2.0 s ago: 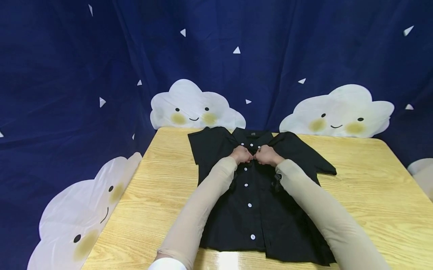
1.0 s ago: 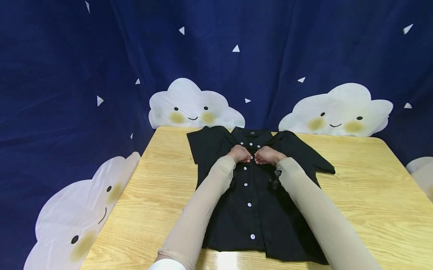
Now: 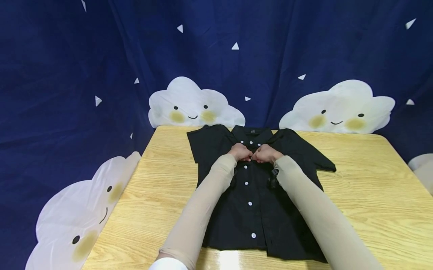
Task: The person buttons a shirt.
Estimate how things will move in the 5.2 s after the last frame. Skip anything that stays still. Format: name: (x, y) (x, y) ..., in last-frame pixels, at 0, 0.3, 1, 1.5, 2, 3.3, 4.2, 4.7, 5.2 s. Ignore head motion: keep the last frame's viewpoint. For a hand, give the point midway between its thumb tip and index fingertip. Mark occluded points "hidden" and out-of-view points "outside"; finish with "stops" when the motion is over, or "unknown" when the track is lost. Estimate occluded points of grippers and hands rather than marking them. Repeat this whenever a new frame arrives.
left hand: (253, 156) (251, 156) (251, 157) (250, 155) (250, 155) (246, 159) (245, 168) (247, 168) (248, 166)
right hand: (256, 159) (256, 159) (254, 158) (256, 158) (255, 157) (257, 158) (258, 168) stops

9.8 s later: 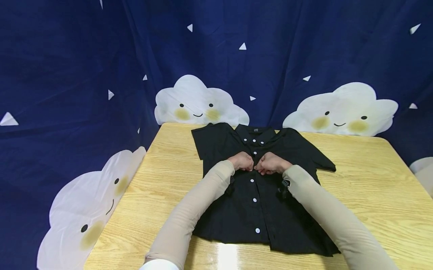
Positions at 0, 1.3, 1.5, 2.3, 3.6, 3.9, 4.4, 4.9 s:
left hand: (253, 168) (254, 165) (253, 165) (253, 167) (247, 180) (247, 180) (252, 183) (254, 184)
right hand: (259, 170) (258, 170) (259, 170) (259, 169) (265, 174) (265, 175) (265, 181) (261, 187)

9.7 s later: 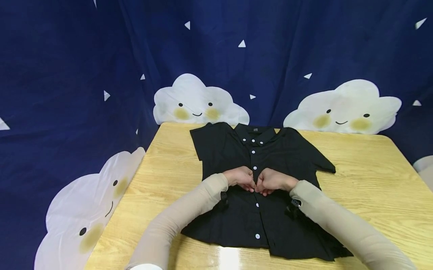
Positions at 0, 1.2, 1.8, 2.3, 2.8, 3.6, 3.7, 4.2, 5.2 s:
left hand: (256, 185) (256, 186) (256, 187) (255, 187) (254, 187) (255, 189) (254, 192) (253, 199) (259, 207)
right hand: (260, 191) (262, 189) (262, 189) (262, 190) (262, 189) (265, 193) (266, 195) (265, 198) (267, 204)

